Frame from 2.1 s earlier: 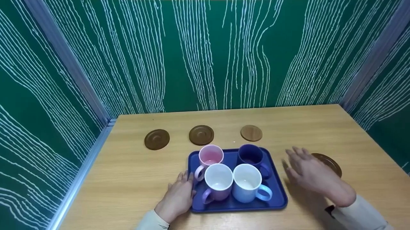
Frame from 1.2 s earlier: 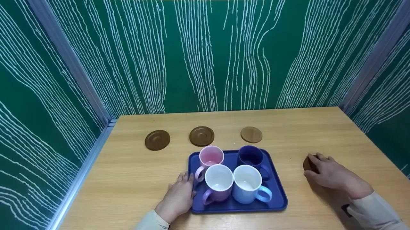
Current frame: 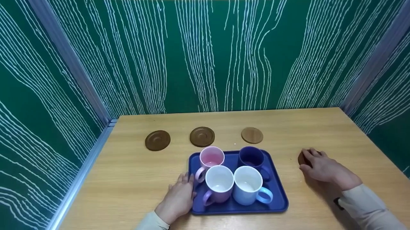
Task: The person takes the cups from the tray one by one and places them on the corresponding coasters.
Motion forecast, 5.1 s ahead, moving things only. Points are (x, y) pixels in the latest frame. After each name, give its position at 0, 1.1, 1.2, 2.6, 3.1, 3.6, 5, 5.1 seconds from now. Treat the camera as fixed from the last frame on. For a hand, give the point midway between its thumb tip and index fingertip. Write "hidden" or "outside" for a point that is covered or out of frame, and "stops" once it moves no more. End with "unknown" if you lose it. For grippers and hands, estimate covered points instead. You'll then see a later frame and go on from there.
dark brown round coaster: (315, 161) (301, 143) (300, 142) (294, 133) stops
right hand: (308, 156) (296, 140) (296, 138) (290, 128) (291, 128) (293, 125) (282, 166) (280, 169)

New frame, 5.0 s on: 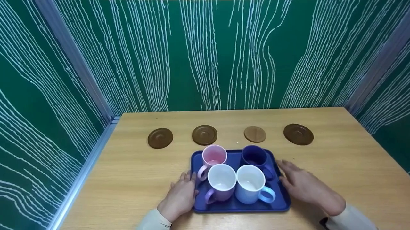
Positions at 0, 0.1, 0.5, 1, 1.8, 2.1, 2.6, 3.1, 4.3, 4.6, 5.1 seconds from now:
left hand: (205, 180) (205, 180) (205, 180) (205, 180) (205, 180) (204, 174) (210, 167) (213, 172) (214, 174) (214, 172) (210, 168)
right hand: (285, 166) (283, 169) (280, 173) stops

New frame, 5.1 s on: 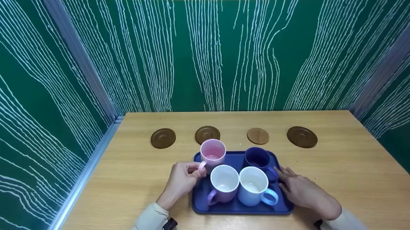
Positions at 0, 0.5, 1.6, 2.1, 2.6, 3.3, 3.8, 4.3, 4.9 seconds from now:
pink mug: (213, 155) (197, 143) (162, 114) (157, 111) (157, 118) (159, 124) (160, 128) stops
left hand: (213, 169) (201, 156) (170, 125) (166, 121) (165, 127) (167, 133) stops

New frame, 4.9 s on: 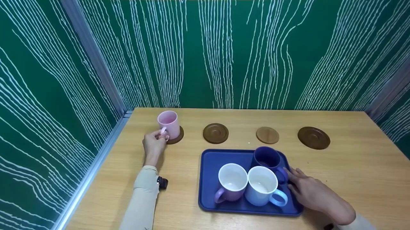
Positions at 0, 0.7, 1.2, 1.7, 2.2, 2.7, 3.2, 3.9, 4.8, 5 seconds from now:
left hand: (175, 132) (173, 131) (155, 119) (187, 119) (212, 140) (221, 170) (227, 187) (232, 198) stops

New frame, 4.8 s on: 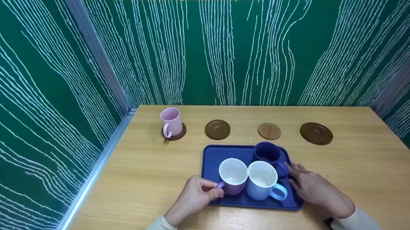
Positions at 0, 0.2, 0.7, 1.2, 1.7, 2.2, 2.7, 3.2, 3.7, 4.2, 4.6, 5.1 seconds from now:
purple mug with white interior: (233, 177) (233, 177) (233, 177) (229, 167) (219, 131) (211, 109) (207, 97) (210, 100) (213, 108) (218, 115) (219, 117) (219, 119)
left hand: (232, 192) (232, 192) (232, 192) (228, 181) (220, 146) (216, 124) (214, 109) (219, 110) (223, 117) (229, 122) (230, 124) (231, 125)

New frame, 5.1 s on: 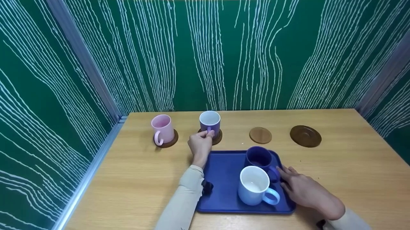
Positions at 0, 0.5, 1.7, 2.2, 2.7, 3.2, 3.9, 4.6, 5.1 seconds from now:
left hand: (222, 130) (223, 131) (220, 129) (210, 118) (217, 115) (222, 131) (219, 160) (214, 174) (213, 176)

